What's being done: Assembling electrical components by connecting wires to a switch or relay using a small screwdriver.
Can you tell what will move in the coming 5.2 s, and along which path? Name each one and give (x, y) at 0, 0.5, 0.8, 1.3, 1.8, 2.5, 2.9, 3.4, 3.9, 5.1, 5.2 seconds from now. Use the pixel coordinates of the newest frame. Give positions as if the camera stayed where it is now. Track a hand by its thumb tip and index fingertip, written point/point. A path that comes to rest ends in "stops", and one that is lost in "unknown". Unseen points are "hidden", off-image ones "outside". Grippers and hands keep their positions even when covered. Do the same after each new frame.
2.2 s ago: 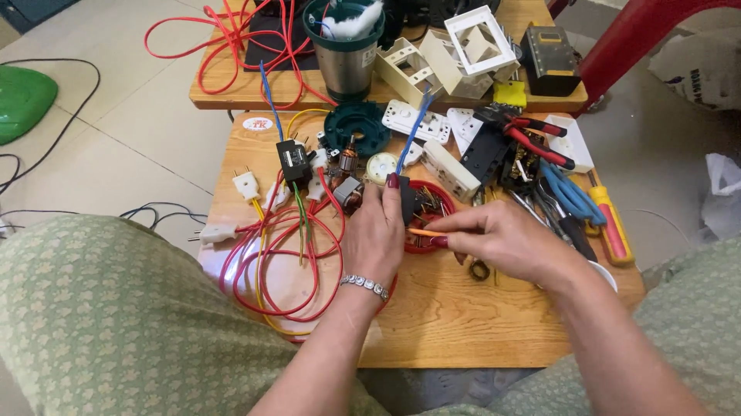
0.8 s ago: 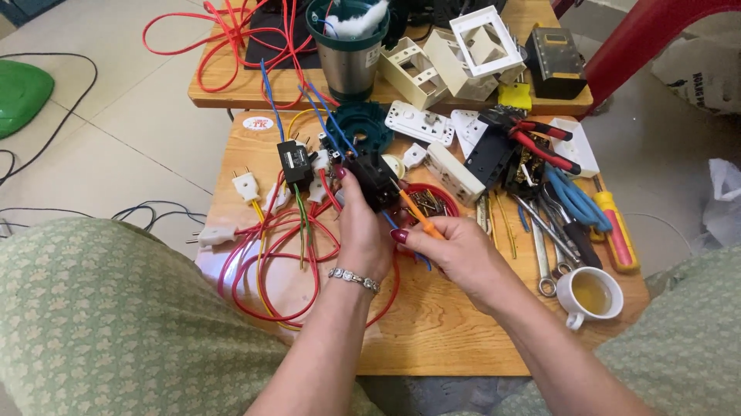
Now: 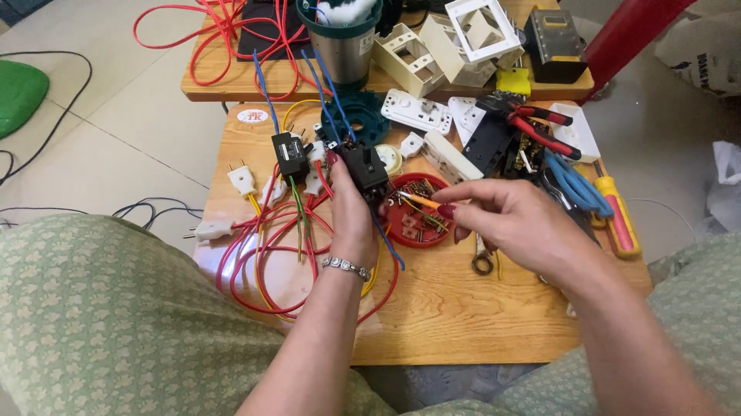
black circuit breaker with blue wires: (366, 169) (375, 171) (384, 172) (391, 176) (397, 182) (397, 186) stops
small orange screwdriver: (431, 205) (426, 208) (429, 209) (430, 214) (433, 223) (438, 222) stops
left hand: (331, 153)/(373, 172) (345, 143)/(378, 157) (356, 151)/(378, 154) (371, 152)/(376, 147) (374, 156)/(397, 170) (377, 159)/(394, 184) (375, 158)/(395, 184) (377, 161)/(395, 181) (381, 158)/(399, 178) stops
right hand: (456, 215)/(439, 201) (450, 218)/(431, 207) (454, 220)/(436, 211) (452, 221)/(435, 214) (448, 226)/(432, 232) (456, 233)/(443, 218) (452, 232)/(442, 227) (455, 234)/(439, 223) stops

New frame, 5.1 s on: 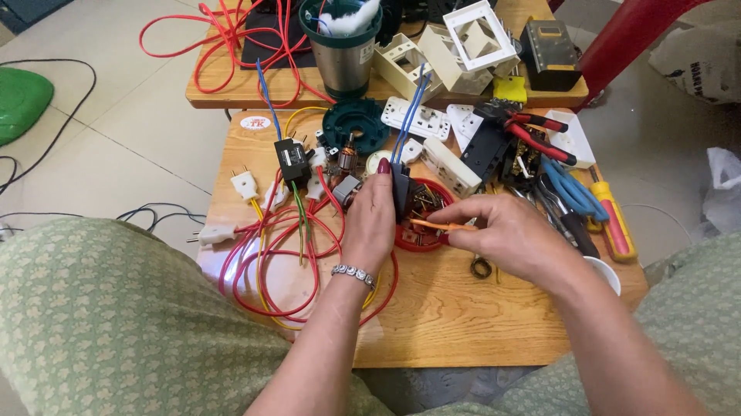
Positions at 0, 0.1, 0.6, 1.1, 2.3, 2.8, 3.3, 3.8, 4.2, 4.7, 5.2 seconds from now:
black circuit breaker with blue wires: (399, 192) (401, 193) (401, 193) (401, 193) (368, 179) (361, 177) (350, 170) (354, 170) (357, 171) (391, 181) (416, 205)
small orange screwdriver: (441, 226) (439, 229) (441, 228) (442, 228) (473, 206) (477, 205) (459, 208) (446, 216) (444, 218) (471, 204) (482, 193)
short yellow-green wire: hidden hidden hidden hidden (424, 219) (424, 219) (425, 205) (405, 226) (403, 227) (426, 207) (439, 194)
left hand: (381, 166)/(397, 183) (384, 165)/(396, 183) (385, 166)/(398, 185) (385, 164)/(398, 181) (334, 155)/(374, 161) (331, 155)/(369, 165) (322, 161)/(367, 158) (323, 161)/(370, 159) (329, 161)/(374, 161) (401, 180)/(381, 185) (391, 170)/(394, 169)
right hand: (455, 236)/(438, 225) (454, 234)/(437, 227) (452, 236)/(435, 225) (455, 243)/(444, 236) (478, 230)/(475, 220) (457, 221)/(461, 215) (438, 223)/(437, 217) (417, 237)/(415, 239) (412, 237)/(414, 241) (442, 214)/(435, 220) (451, 195)/(445, 210)

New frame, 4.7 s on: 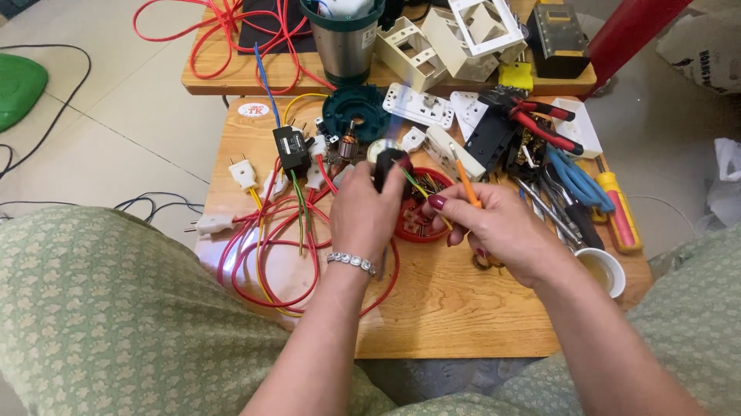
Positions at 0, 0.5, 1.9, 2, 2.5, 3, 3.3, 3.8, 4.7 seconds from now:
black circuit breaker with blue wires: (390, 169) (414, 194) stops
small orange screwdriver: (471, 194) (483, 183) (462, 198) (462, 201) (462, 199) (462, 201) (459, 204) (461, 205) (466, 201)
short yellow-green wire: (426, 196) (439, 183) (420, 187) (421, 188) (425, 194) (422, 192) (420, 198) (423, 202) (433, 198)
left hand: (401, 169)/(380, 175) (390, 159)/(394, 158) (402, 150)/(408, 149) (400, 151)/(407, 150) (401, 146)/(406, 146) (402, 150)/(408, 147) (409, 149)/(413, 151) (414, 159)/(423, 166) (378, 154)/(378, 164)
right hand: (442, 204)/(435, 210) (451, 185)/(445, 200) (431, 198)/(427, 211) (436, 196)/(429, 212) (434, 191)/(421, 206) (435, 194)/(429, 214) (424, 203)/(419, 219) (430, 212)/(428, 222) (434, 202)/(430, 205)

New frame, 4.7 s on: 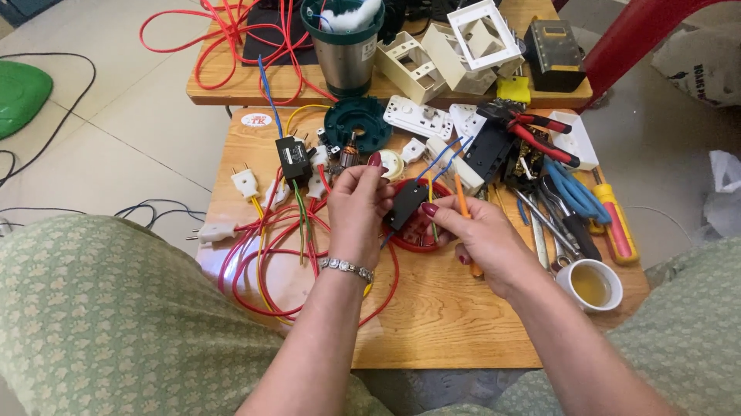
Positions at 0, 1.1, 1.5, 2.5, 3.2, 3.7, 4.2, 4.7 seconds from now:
black circuit breaker with blue wires: (406, 205) (415, 203) (412, 200) (368, 163) (374, 164) (377, 163) stops
small orange screwdriver: (464, 209) (475, 205) (485, 201) (444, 220) (448, 217) stops
short yellow-green wire: (432, 206) (445, 198) (454, 191) (403, 223) (410, 221) (413, 219) stops
left hand: (378, 162)/(378, 172) (413, 186)/(403, 175) (420, 212)/(402, 183) (344, 156)/(371, 159) (348, 153)/(376, 156) (348, 153)/(377, 157) (344, 145)/(391, 161) (347, 151)/(390, 163)
right hand: (432, 210)/(428, 213) (442, 205)/(441, 205) (452, 198)/(451, 199) (407, 231)/(409, 239) (417, 230)/(418, 237) (416, 224)/(418, 228) stops

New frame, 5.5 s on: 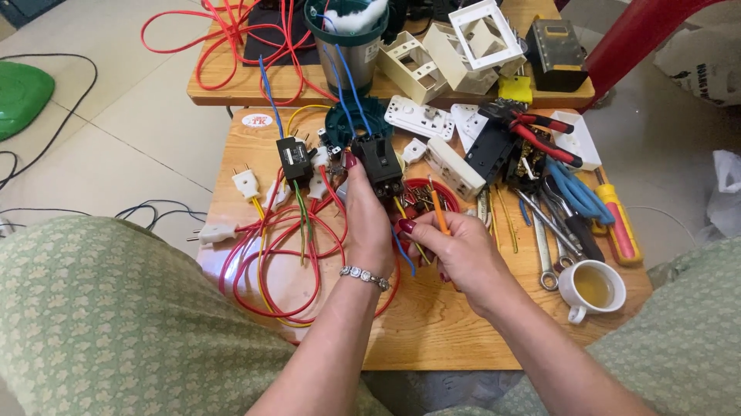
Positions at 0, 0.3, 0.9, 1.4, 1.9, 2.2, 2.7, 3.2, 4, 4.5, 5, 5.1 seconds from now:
black circuit breaker with blue wires: (379, 168) (380, 166) (378, 170) (390, 174) (395, 176) (395, 176) (397, 180) (401, 179) (391, 170) (394, 172) (380, 166) (380, 167)
small orange screwdriver: (441, 220) (441, 219) (441, 215) (440, 214) (448, 210) (450, 213) (456, 216) (461, 214) (455, 214) (451, 216) (467, 207) (465, 209)
short yellow-green wire: (409, 224) (409, 223) (410, 219) (421, 236) (428, 237) (427, 238) (426, 242) (429, 242) (418, 234) (412, 236) (403, 232) (401, 233)
left hand: (352, 155)/(384, 160) (361, 150)/(374, 149) (357, 155)/(360, 155) (369, 167)/(377, 161) (370, 168)/(391, 170) (368, 170)/(405, 186) (380, 167)/(389, 166) (372, 168)/(413, 179) (358, 159)/(411, 175) (365, 160)/(407, 173) (346, 156)/(394, 176) (348, 152)/(398, 182)
right hand: (413, 232)/(409, 237) (414, 232)/(410, 237) (417, 228)/(410, 236) (414, 226)/(411, 236) (420, 216)/(412, 229) (419, 215)/(413, 222) (420, 222)/(424, 227) (417, 213)/(430, 220) (419, 224)/(420, 225) (415, 226)/(416, 226) (466, 236)/(449, 210) (477, 233)/(454, 199)

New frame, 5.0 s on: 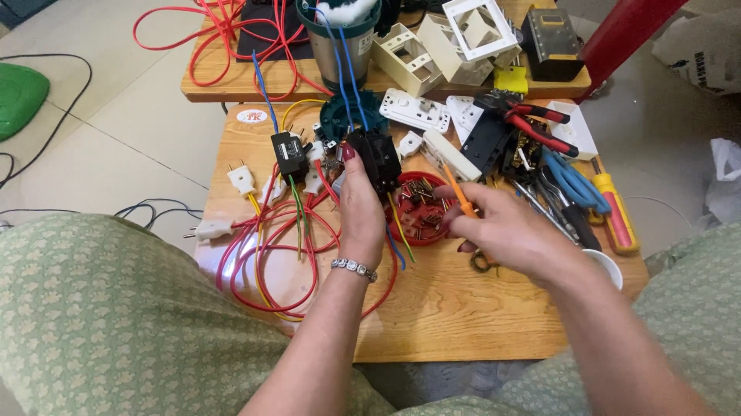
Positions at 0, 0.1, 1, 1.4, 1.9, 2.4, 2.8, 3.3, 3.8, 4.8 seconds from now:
black circuit breaker with blue wires: (376, 162) (376, 163) (393, 173) (402, 181) (403, 183) (398, 183) (398, 183) (397, 184) (388, 182) (402, 181)
small orange screwdriver: (463, 201) (461, 203) (442, 207) (441, 215) (439, 216) (437, 218) (439, 222) (436, 218) (433, 220) (444, 221)
short yellow-green wire: (399, 228) (398, 228) (392, 241) (383, 249) (380, 253) stops
left hand: (342, 151)/(390, 172) (344, 147)/(394, 178) (370, 161)/(394, 177) (387, 161)/(401, 185) (387, 163)/(400, 188) (383, 165)/(398, 190) (381, 163)/(397, 191) (384, 164)/(398, 195) (372, 162)/(389, 192) (384, 163)/(396, 192)
right hand: (462, 230)/(446, 205) (473, 227)/(450, 194) (458, 220)/(448, 209) (473, 217)/(449, 212) (463, 215)/(462, 237) (461, 224)/(455, 231) (458, 219)/(451, 246) (460, 223)/(453, 225) (439, 230)/(428, 219) (454, 238)/(438, 220)

